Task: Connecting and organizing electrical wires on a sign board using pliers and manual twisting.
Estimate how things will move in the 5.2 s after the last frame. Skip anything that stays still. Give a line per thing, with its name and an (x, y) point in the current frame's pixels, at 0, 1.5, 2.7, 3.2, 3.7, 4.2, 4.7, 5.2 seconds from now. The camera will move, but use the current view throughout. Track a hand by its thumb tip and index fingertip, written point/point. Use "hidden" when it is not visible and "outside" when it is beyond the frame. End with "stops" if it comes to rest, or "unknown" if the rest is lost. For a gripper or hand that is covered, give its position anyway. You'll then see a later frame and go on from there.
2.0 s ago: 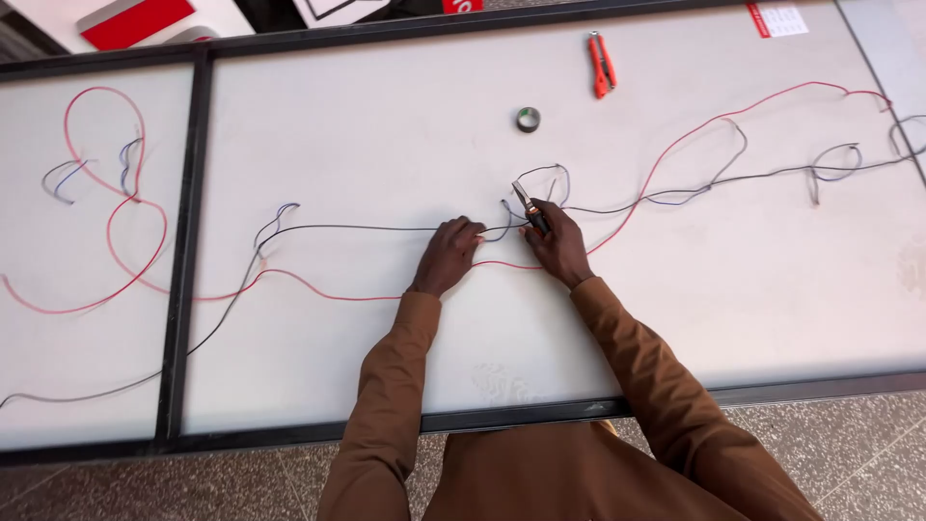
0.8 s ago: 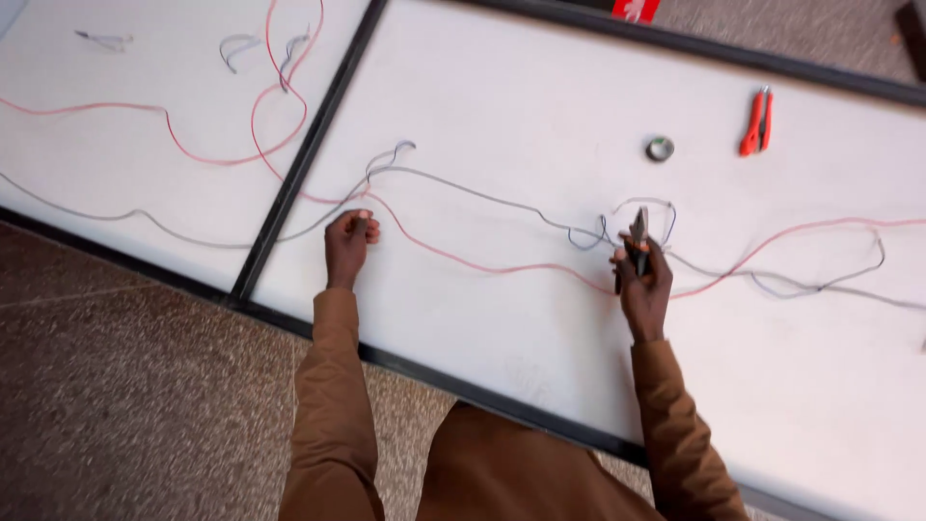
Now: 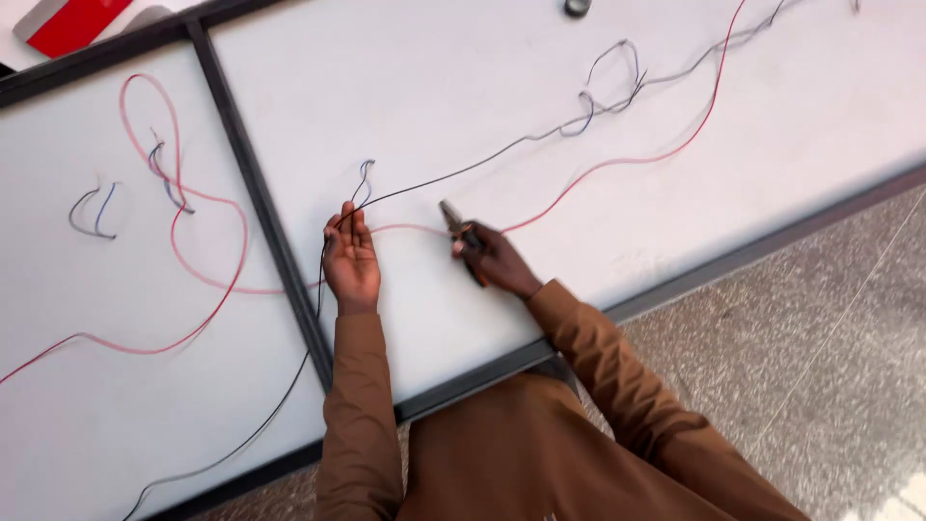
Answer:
black and orange pliers: (464, 239) (414, 251) (410, 252) (385, 249) (378, 239) (416, 230) (420, 211) (427, 207)
long black wire: (422, 184) (402, 157) (413, 201) (398, 204) (385, 198) (387, 199) (388, 195) (396, 195)
left hand: (326, 226)/(337, 217) (339, 204)/(361, 191) (321, 206)/(335, 201) stops
right hand: (459, 251)/(451, 245) (393, 267)/(390, 244) (394, 271)/(391, 248) (363, 273)/(360, 250) (357, 262)/(354, 240) (387, 252)/(388, 233) (400, 227)/(400, 209) (406, 223)/(413, 191)

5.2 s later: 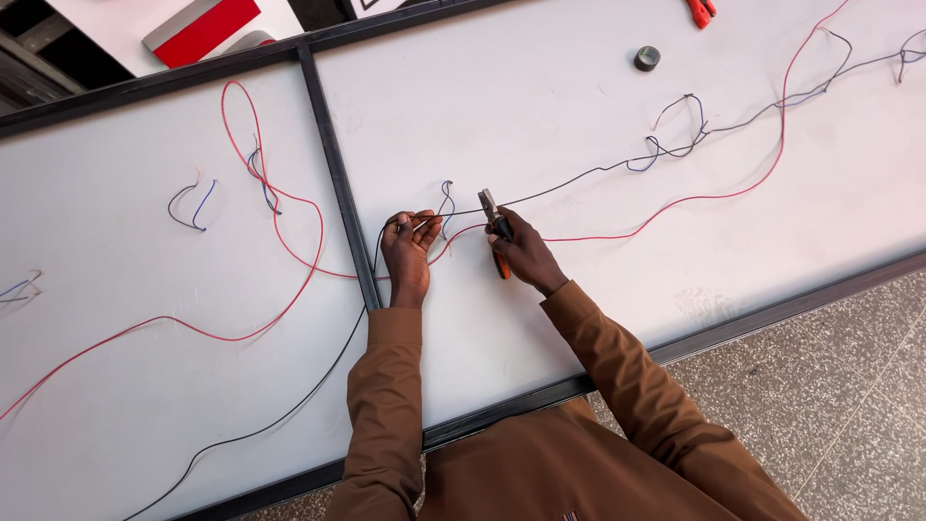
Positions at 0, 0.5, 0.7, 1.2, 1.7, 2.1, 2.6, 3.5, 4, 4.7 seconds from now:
black and orange pliers: (496, 227) (501, 222) (506, 218) (504, 225) (513, 226) (509, 235) (503, 297) (496, 308) stops
long black wire: (489, 207) (494, 204) (499, 199) (507, 205) (511, 207) (509, 211) (488, 176) (475, 176) (480, 176) (503, 228)
short blue and black wire: (447, 197) (447, 197) (447, 197) (447, 197) (447, 197) (447, 197) (447, 197) (467, 219) (471, 217) (471, 191)
left hand: (402, 215)/(411, 214) (401, 214)/(410, 211) (437, 209)/(443, 196) (454, 190)/(469, 182) (461, 189)/(473, 188) (509, 214)/(504, 204) (481, 179)/(480, 182) (471, 176)/(476, 179) (475, 176)/(480, 183) (500, 234)/(509, 226)
right hand: (487, 236)/(492, 209) (491, 229)/(489, 216) (490, 227)/(488, 213) (498, 245)/(489, 228) (502, 235)/(502, 222) (500, 239)/(496, 228) (508, 291)/(496, 259) (459, 211)/(461, 205) (456, 202)/(456, 207) (512, 240)/(503, 236)

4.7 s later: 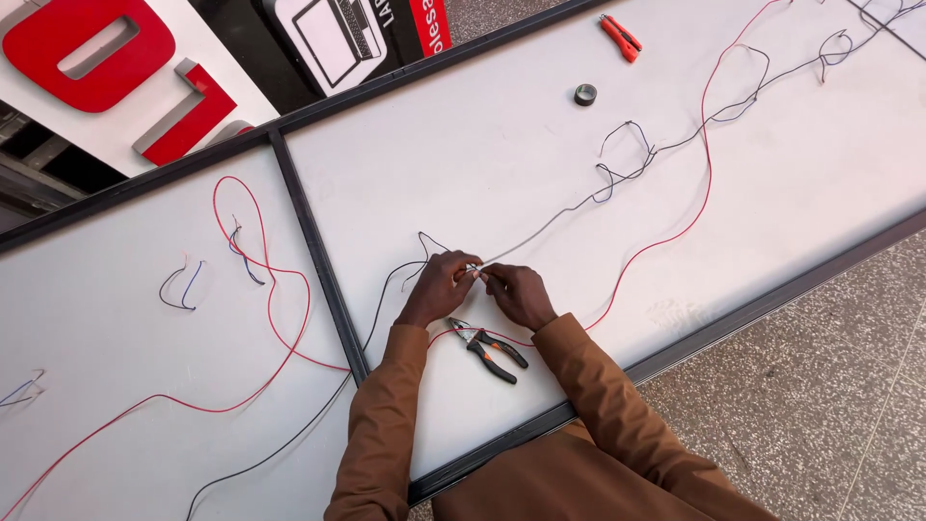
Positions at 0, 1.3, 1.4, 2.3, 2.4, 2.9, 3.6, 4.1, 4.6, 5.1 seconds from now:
short blue and black wire: (428, 242) (389, 241) (388, 240) (403, 200) (408, 201) (402, 226) (406, 238) stops
right hand: (487, 278)/(479, 276) (483, 272)/(479, 271) (482, 273)/(478, 273) (484, 270)/(483, 276) (487, 272)/(488, 279) (494, 279)/(488, 275) (493, 273)/(492, 267) (492, 269)/(488, 264) (478, 273)/(477, 275) (485, 262)/(482, 257)

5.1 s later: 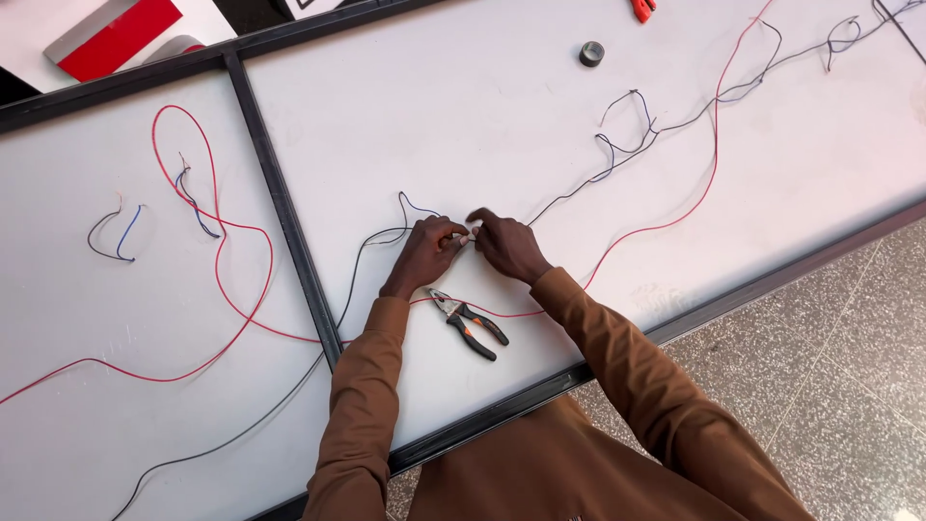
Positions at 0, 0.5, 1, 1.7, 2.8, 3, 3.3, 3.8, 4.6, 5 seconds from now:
right hand: (476, 230)/(472, 223) (476, 245)/(468, 237) (479, 246)/(470, 240) (482, 242)/(477, 239) (478, 222)/(478, 219) (476, 232)/(467, 230) (469, 229)/(470, 230) (472, 232)/(472, 229) (473, 209)/(474, 221) (473, 233)/(466, 229)

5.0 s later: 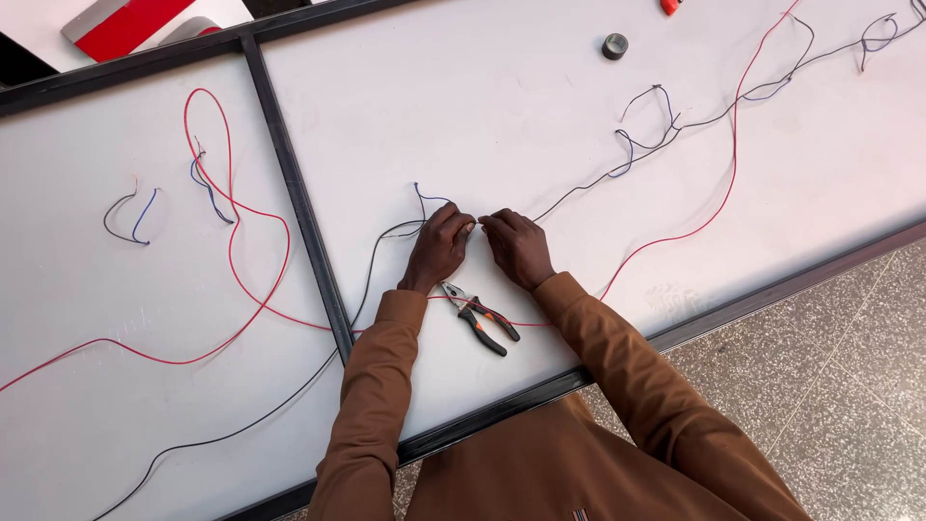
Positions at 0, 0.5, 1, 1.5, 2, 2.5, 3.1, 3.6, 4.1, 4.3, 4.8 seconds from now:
black and orange pliers: (479, 316) (479, 316) (479, 316) (479, 316) (479, 316) (479, 316) (470, 308) (462, 311) (633, 270) (726, 274) (802, 241)
long red wire: (528, 324) (528, 324) (528, 324) (528, 324) (528, 324) (528, 324) (528, 324) (541, 302) (559, 289) (660, 266) (794, 232)
short blue and black wire: (422, 195) (424, 192) (424, 193) (423, 191) (424, 193) (425, 190) (445, 200) (430, 193) stops
left hand: (470, 223)/(474, 225) (470, 220)/(474, 222) (472, 223)/(477, 224) (467, 218)/(474, 219) (468, 219)/(473, 220) (471, 220)/(477, 216) (441, 218)/(453, 204) (466, 280)/(466, 279) (494, 292)/(519, 274) (619, 300)/(616, 268) (728, 238)/(704, 246)
right hand: (488, 227)/(481, 223) (487, 227)/(485, 214) (486, 225)/(487, 219) (488, 207)/(485, 200) (480, 217)/(477, 216) (485, 217)/(484, 205) (472, 329)/(469, 315) (482, 331)/(471, 313) (665, 281)/(633, 256) (750, 275)/(725, 251) (824, 237)/(810, 220)

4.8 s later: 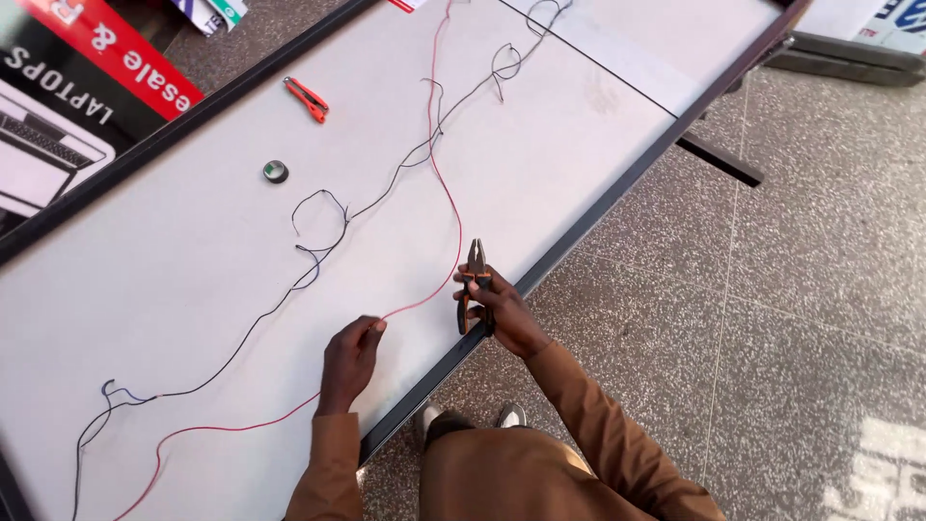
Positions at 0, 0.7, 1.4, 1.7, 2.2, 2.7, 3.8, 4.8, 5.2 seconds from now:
black and orange pliers: (477, 285) (426, 260) (471, 237) (454, 238) (431, 236) (336, 348) (333, 338) (393, 272) (406, 242)
long red wire: (383, 318) (348, 309) (439, 272) (407, 279) (381, 335) (301, 390) (361, 410) (262, 465) (237, 384)
left hand: (382, 324)/(381, 333) (343, 307)/(345, 303) (432, 285)/(438, 280) (406, 291)/(410, 288) (384, 344)/(388, 344) (364, 365)/(362, 365) (399, 427)/(374, 388) (251, 500)/(283, 471) (235, 404)/(254, 394)
right hand: (469, 285)/(460, 270) (417, 258)/(411, 254) (459, 225)/(455, 216) (440, 228)/(436, 220) (409, 230)/(405, 220) (321, 375)/(310, 373) (327, 353)/(306, 355) (375, 267)/(365, 272) (388, 249)/(385, 239)

